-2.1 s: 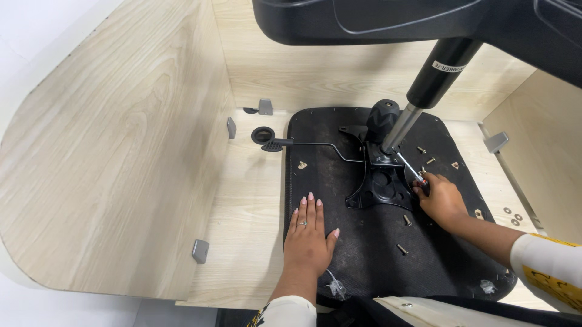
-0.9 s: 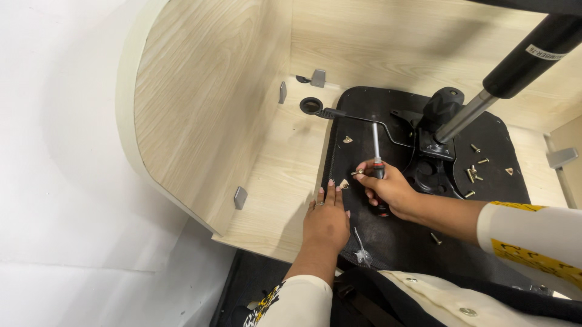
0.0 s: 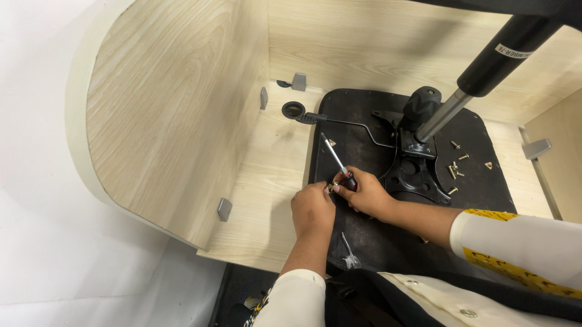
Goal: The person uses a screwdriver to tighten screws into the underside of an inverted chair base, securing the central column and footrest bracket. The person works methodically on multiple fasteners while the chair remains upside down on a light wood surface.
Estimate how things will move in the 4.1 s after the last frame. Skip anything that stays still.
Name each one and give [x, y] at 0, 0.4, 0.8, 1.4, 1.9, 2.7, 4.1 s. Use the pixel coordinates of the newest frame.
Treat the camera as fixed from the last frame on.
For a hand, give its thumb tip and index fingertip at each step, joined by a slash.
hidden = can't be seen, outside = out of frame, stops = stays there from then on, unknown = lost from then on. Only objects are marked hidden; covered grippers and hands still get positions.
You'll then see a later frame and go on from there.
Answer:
screwdriver with red and black handle: [343, 169] [337, 173] [340, 170] [335, 171] [338, 185] [329, 188] [327, 185]
left hand: [324, 189]/[325, 186] [345, 184]/[337, 182] [345, 182]/[340, 185] [332, 185]/[333, 187] [329, 191]/[319, 173] [326, 196]/[315, 178] [317, 195]/[319, 189]

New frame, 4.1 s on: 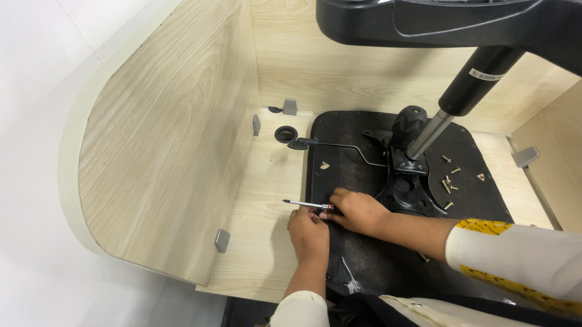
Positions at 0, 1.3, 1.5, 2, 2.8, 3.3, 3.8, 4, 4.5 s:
right hand: [325, 218]/[335, 209] [330, 223]/[330, 207] [336, 223]/[330, 209] [333, 225]/[328, 209] [333, 221]/[330, 210] [338, 223]/[330, 212] [337, 221]/[329, 209] stops

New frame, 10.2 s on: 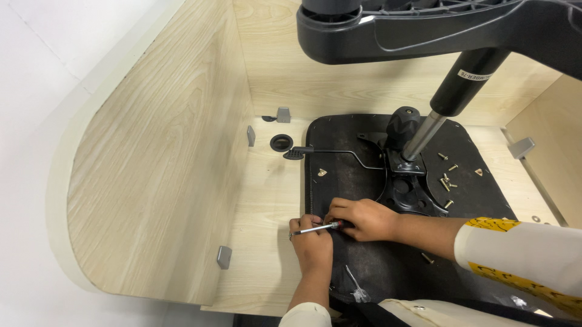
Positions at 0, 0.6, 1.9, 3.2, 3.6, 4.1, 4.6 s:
screwdriver with red and black handle: [329, 226] [326, 219] [320, 217] [323, 217] [326, 220] [324, 221] [321, 214]
right hand: [341, 230]/[330, 219] [339, 228]/[332, 216] [330, 228]/[332, 215] [329, 227]/[338, 217] [338, 229]/[333, 216] [335, 230]/[330, 217] [327, 227]/[334, 212]

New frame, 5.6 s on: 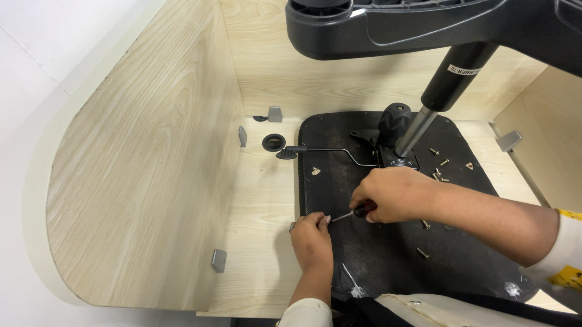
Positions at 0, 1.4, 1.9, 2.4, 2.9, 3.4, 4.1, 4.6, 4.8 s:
screwdriver with red and black handle: [353, 213] [346, 206] [344, 206] [341, 206] [343, 200] [339, 199] [337, 193] stops
right hand: [372, 221]/[353, 207] [363, 210]/[351, 202] [359, 208]/[349, 202] [355, 208]/[342, 192] [347, 204]/[346, 187] [344, 201]/[336, 184] [343, 189]/[341, 168] [338, 182]/[335, 163] [346, 191]/[328, 170]

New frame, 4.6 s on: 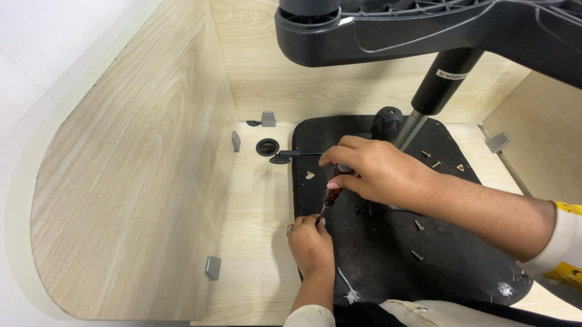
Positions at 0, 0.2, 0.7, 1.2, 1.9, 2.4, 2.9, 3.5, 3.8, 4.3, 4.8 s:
right hand: [332, 187]/[329, 167] [339, 196]/[322, 175] [325, 191]/[325, 171] [337, 190]/[357, 179] [330, 191]/[341, 172] [346, 199]/[332, 179] [334, 192]/[342, 178] [335, 199]/[346, 180] [335, 194]/[346, 177] [338, 201]/[340, 181] [338, 198]/[343, 180]

